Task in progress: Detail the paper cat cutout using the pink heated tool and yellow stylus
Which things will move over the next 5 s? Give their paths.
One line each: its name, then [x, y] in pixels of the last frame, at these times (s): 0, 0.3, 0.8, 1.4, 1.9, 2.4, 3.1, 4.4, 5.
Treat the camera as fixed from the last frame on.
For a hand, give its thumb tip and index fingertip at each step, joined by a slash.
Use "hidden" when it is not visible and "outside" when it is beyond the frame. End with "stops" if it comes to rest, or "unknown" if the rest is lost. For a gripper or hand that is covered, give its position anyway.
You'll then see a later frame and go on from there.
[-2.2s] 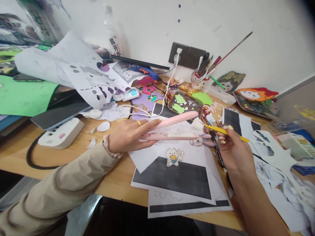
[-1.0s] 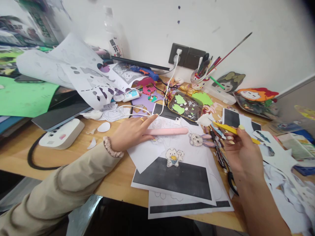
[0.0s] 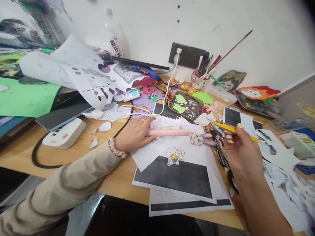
pink mini hair straightener: [163, 132] [161, 128] [160, 130] [158, 129] stops
yellow tweezers: [234, 131] [233, 131] [230, 131] [211, 135] [205, 137] [206, 138] [206, 138] [210, 150] [211, 146]
small white paper cutout: [203, 120] [202, 120] [199, 121] [178, 131] [174, 133] [174, 134] [174, 134] [169, 131] [173, 131]
left hand: [157, 136]/[156, 120] [156, 134]/[153, 117] [156, 137]/[155, 116] [167, 139]/[168, 132] [167, 140]/[164, 137] [165, 140]/[164, 139] [165, 140]/[163, 140] [170, 139]/[172, 139] [170, 138]/[172, 139]
right hand: [236, 128]/[235, 128] [236, 127]/[235, 128] [232, 128]/[232, 127] [213, 132]/[211, 133] [206, 134]/[205, 139] [207, 134]/[206, 140] [207, 134]/[208, 139] [210, 145]/[205, 148] [212, 141]/[207, 144]

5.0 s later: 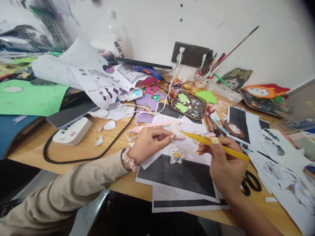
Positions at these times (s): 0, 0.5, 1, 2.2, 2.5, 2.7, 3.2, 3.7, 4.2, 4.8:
yellow tweezers: [214, 145] [219, 147] [214, 148] [214, 158] [209, 162] [209, 163] [216, 160] [215, 160] [211, 164] [208, 167]
small white paper cutout: [175, 130] [171, 127] [172, 127] [177, 128] [174, 130] [174, 130] [182, 126] [177, 129] stops
left hand: [172, 136]/[174, 137] [172, 134]/[172, 135] [172, 135]/[173, 137] [174, 139]/[175, 138] [173, 139]/[175, 139] [173, 139]/[173, 139] [169, 136]/[167, 139] [169, 138]/[170, 132] [167, 136]/[168, 137] [169, 136]/[166, 139]
right hand: [215, 140]/[210, 142] [219, 143]/[217, 145] [208, 145]/[207, 145] [206, 150]/[208, 148] [202, 156]/[203, 154] [201, 160]/[205, 157] [207, 157]/[210, 155] [206, 155]/[211, 151] [203, 160]/[206, 162] [202, 163]/[200, 162]

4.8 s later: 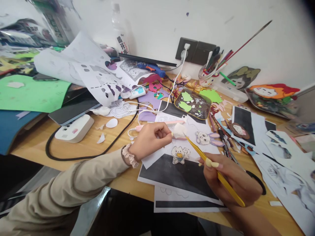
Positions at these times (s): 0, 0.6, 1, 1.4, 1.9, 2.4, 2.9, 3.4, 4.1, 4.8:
yellow tweezers: [214, 170] [215, 169] [230, 158] [243, 148] [241, 149] [233, 149] [226, 146] [224, 146] [224, 148] [223, 152]
small white paper cutout: [179, 130] [179, 129] [186, 127] [192, 125] [190, 127] [186, 129] [182, 132] [180, 133] stops
left hand: [172, 136]/[169, 139] [173, 136]/[169, 138] [162, 119]/[159, 124] [154, 112]/[154, 115] [151, 114]/[148, 108] [150, 114]/[146, 117] [170, 140]/[179, 138] [169, 138]/[177, 136] [171, 139]/[172, 137] [173, 141]/[176, 137]

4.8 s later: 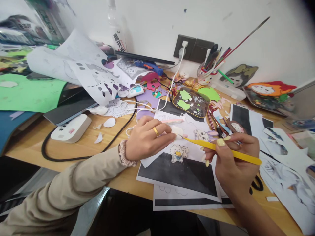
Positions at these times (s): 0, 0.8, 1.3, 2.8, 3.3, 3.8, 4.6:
left hand: [171, 139]/[175, 136] [171, 138]/[174, 134] [170, 137]/[172, 135] [169, 134]/[169, 133] [169, 136]/[174, 133] [169, 136]/[169, 135] [168, 133]/[166, 134]
right hand: [218, 143]/[232, 140] [221, 143]/[235, 140] [219, 143]/[233, 140] [221, 143]/[235, 140] [224, 141]/[238, 138] [221, 144]/[237, 140] [221, 144]/[237, 141]

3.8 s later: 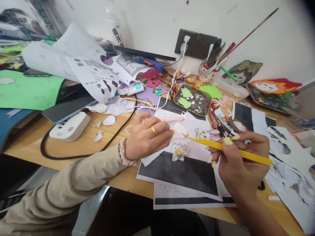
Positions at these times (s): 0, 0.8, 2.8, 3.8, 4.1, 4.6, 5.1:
yellow tweezers: [227, 149] [228, 150] hidden [236, 159] [231, 151] [228, 148] [229, 148]
small white paper cutout: [179, 130] [178, 130] [175, 131] [171, 135] [173, 140] [176, 140] [176, 138]
left hand: [170, 134]/[170, 134] [169, 132]/[167, 132] [172, 125]/[172, 140] [170, 131]/[170, 135] [174, 136]/[171, 142] [174, 144]/[174, 141] [173, 139]/[174, 136]

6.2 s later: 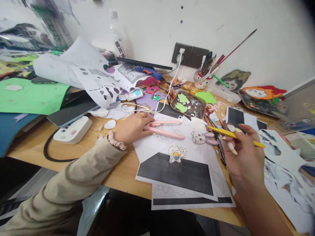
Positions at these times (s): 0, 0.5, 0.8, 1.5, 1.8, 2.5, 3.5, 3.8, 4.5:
pink mini hair straightener: [160, 128] [168, 116] [168, 116] [168, 125] [168, 125] [167, 123] [167, 124] stops
yellow tweezers: [234, 136] [258, 133] [247, 134] [224, 141] [224, 144] [224, 147] [232, 138] [240, 141] [209, 148]
small white paper cutout: [198, 125] [220, 114] [207, 119] [184, 129] [184, 128] [186, 127] [187, 129] [187, 129] hidden
left hand: [154, 130]/[155, 122] [156, 120]/[158, 112] [157, 118]/[157, 117] [159, 120]/[157, 124] [158, 120]/[157, 123] [158, 118]/[157, 122] [157, 118]/[157, 122] [157, 118]/[156, 123] [158, 120]/[157, 121]
right hand: [235, 132]/[241, 126] [259, 131]/[270, 127] [247, 131]/[258, 126] [223, 135]/[234, 130] [217, 141]/[232, 133] [215, 145]/[223, 137] [230, 132]/[232, 130] [234, 135]/[237, 130] [205, 146]/[206, 139]

